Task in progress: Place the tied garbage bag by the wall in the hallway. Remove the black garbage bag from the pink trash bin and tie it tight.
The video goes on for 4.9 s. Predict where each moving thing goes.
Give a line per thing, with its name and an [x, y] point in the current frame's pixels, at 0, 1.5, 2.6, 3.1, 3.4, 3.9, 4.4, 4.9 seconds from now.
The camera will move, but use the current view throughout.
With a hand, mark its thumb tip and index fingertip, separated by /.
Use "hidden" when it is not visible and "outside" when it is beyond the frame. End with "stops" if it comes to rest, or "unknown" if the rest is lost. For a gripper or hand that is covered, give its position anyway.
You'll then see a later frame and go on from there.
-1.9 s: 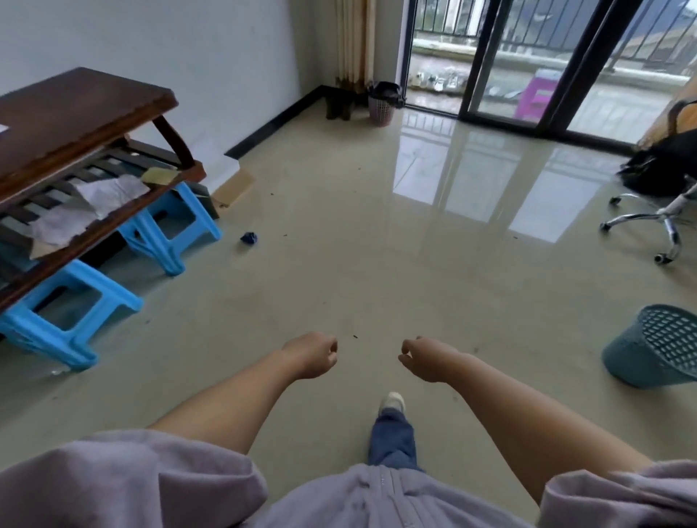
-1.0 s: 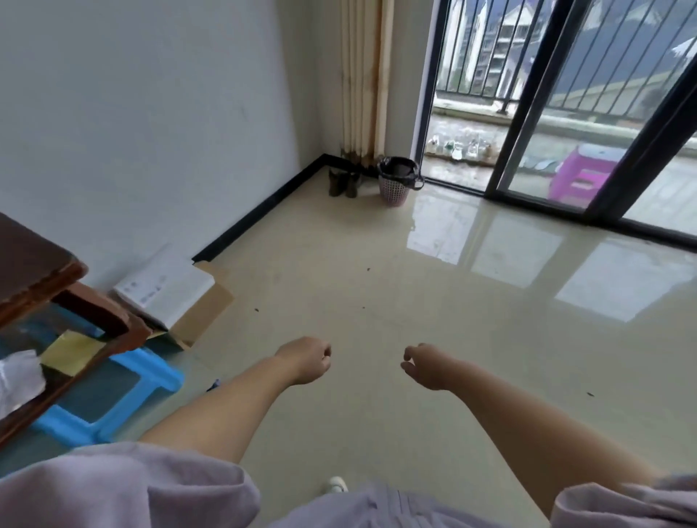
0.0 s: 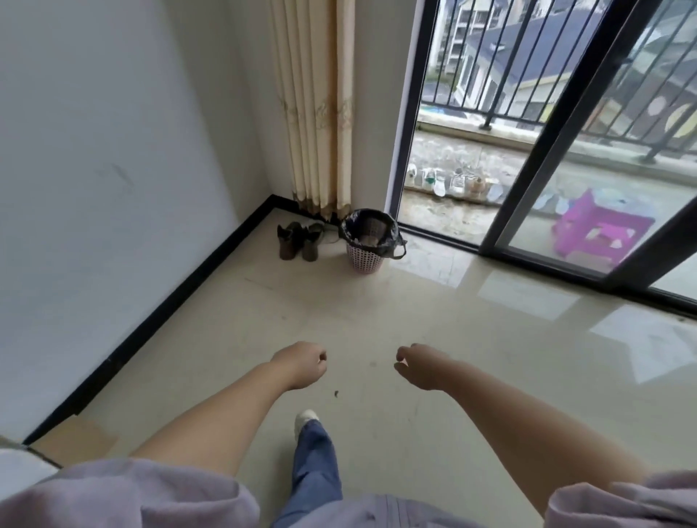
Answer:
black garbage bag: [370, 231] [370, 228] [370, 221] [363, 223] [366, 229] [364, 234] [359, 240] [366, 242]
left hand: [321, 356]/[323, 358] [343, 229]/[348, 239] [343, 212]/[344, 211] [361, 224]/[363, 224] [355, 229]/[358, 219] [348, 216]/[351, 216] [363, 226]/[372, 224] [348, 224]/[349, 224]
right hand: [395, 357]/[400, 353] [384, 251]/[385, 258] [397, 220]/[397, 218] [363, 232]/[360, 224] [373, 230]/[365, 230] [374, 232]/[370, 234] [363, 233]/[361, 231] [377, 229]/[373, 229]

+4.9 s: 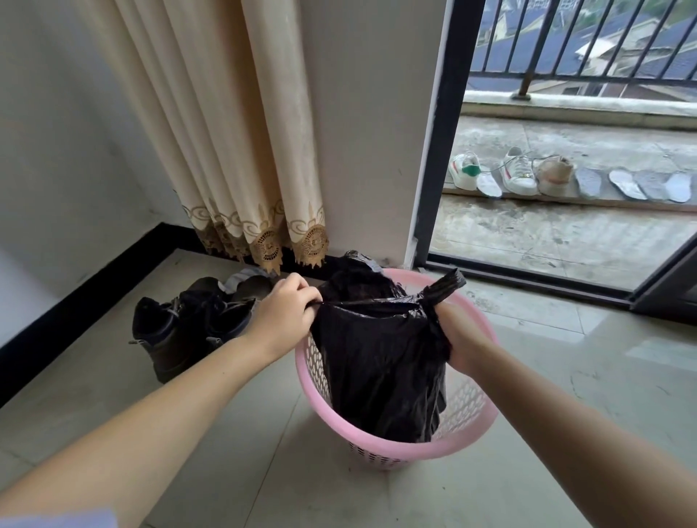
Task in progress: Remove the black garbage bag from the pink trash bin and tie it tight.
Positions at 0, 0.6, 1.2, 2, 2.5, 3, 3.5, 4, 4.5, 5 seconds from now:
black garbage bag: [381, 354] [383, 382] [398, 251] [433, 424] [419, 403] [417, 394] [419, 401] [432, 390] [431, 404] [428, 411]
pink perforated trash bin: [394, 376] [394, 371] [312, 291] [323, 278] stops
left hand: [314, 301]/[320, 298] [346, 311]/[357, 283] [275, 305]/[266, 290] [393, 323]/[389, 327] [351, 314]/[379, 311] [360, 262]/[382, 260] [356, 284]/[374, 242] [403, 238]/[398, 258] [418, 284]/[448, 264] [400, 274]/[403, 266]
right hand: [414, 306]/[399, 306] [383, 329]/[375, 333] [443, 191]/[434, 187] [427, 339]/[422, 334] [450, 311]/[448, 315] [452, 303]/[467, 266] [446, 303]/[446, 316] [506, 229]/[497, 232] [426, 275]/[416, 300] [422, 294]/[403, 320]

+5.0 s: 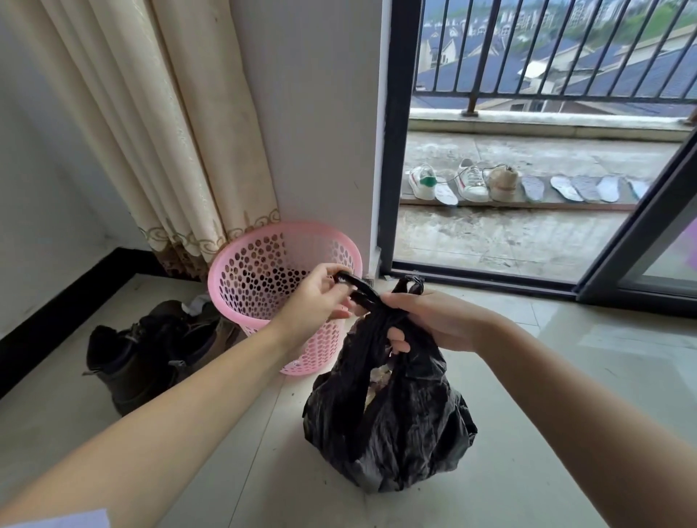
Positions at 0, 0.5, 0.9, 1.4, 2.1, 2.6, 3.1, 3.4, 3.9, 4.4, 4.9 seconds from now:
black garbage bag: [389, 408] [391, 413] [386, 422] [386, 422] [378, 415] [375, 422] [366, 417] [362, 431] [367, 429] [385, 388] [463, 130]
left hand: [355, 279]/[358, 272] [376, 316]/[376, 337] [360, 323]/[362, 333] [283, 362]/[282, 367] [293, 351]/[297, 355] [365, 350]/[374, 342] [376, 338]/[378, 348] [382, 357]/[373, 368] [379, 368]/[360, 380] [407, 354]/[377, 363] [534, 66]/[496, 80]
right hand: [376, 297]/[361, 323] [388, 321]/[384, 309] [371, 311]/[356, 305] [468, 368]/[473, 393] [442, 300]/[439, 308] [371, 352]/[379, 364] [389, 339]/[406, 346] [389, 354]/[402, 365] [390, 373]/[404, 380] [426, 361]/[443, 373] [567, 88]/[632, 117]

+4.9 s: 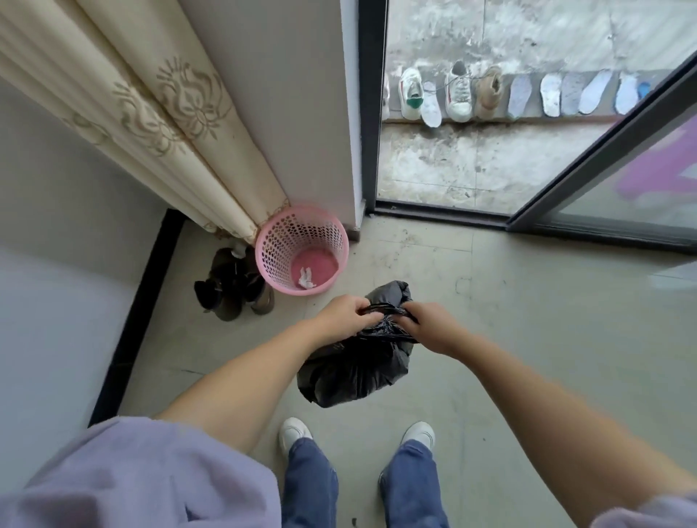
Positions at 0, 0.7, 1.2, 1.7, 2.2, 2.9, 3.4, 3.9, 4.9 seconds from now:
black garbage bag: [355, 354] [410, 346] [503, 378] outside hidden hidden hidden hidden hidden
left hand: [381, 317]/[368, 328] [449, 282]/[430, 286] [611, 388]/[595, 376] outside unknown
right hand: [393, 316]/[407, 328] [477, 296]/[494, 314] [641, 444]/[641, 478] outside unknown

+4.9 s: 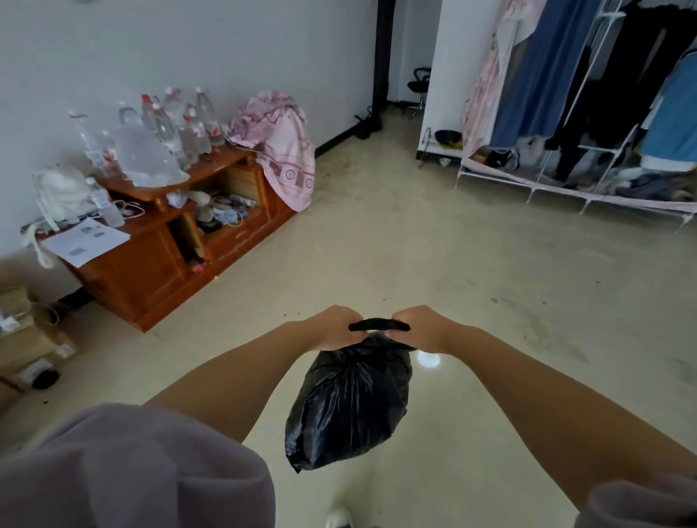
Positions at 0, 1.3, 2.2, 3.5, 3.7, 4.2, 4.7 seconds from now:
black garbage bag: [348, 400] [358, 152] [379, 108] [379, 81] [376, 78] [373, 79] [364, 88]
left hand: [365, 331]/[352, 338] [366, 136]/[362, 134] [382, 96]/[379, 94] [381, 75]/[379, 72] [378, 72]/[375, 71] [372, 75]/[370, 76] [359, 88]/[359, 90]
right hand: [386, 330]/[404, 337] [374, 136]/[381, 136] [388, 96]/[391, 97] [385, 74]/[387, 75] [382, 72]/[384, 72] [376, 74]/[378, 76] [362, 87]/[365, 85]

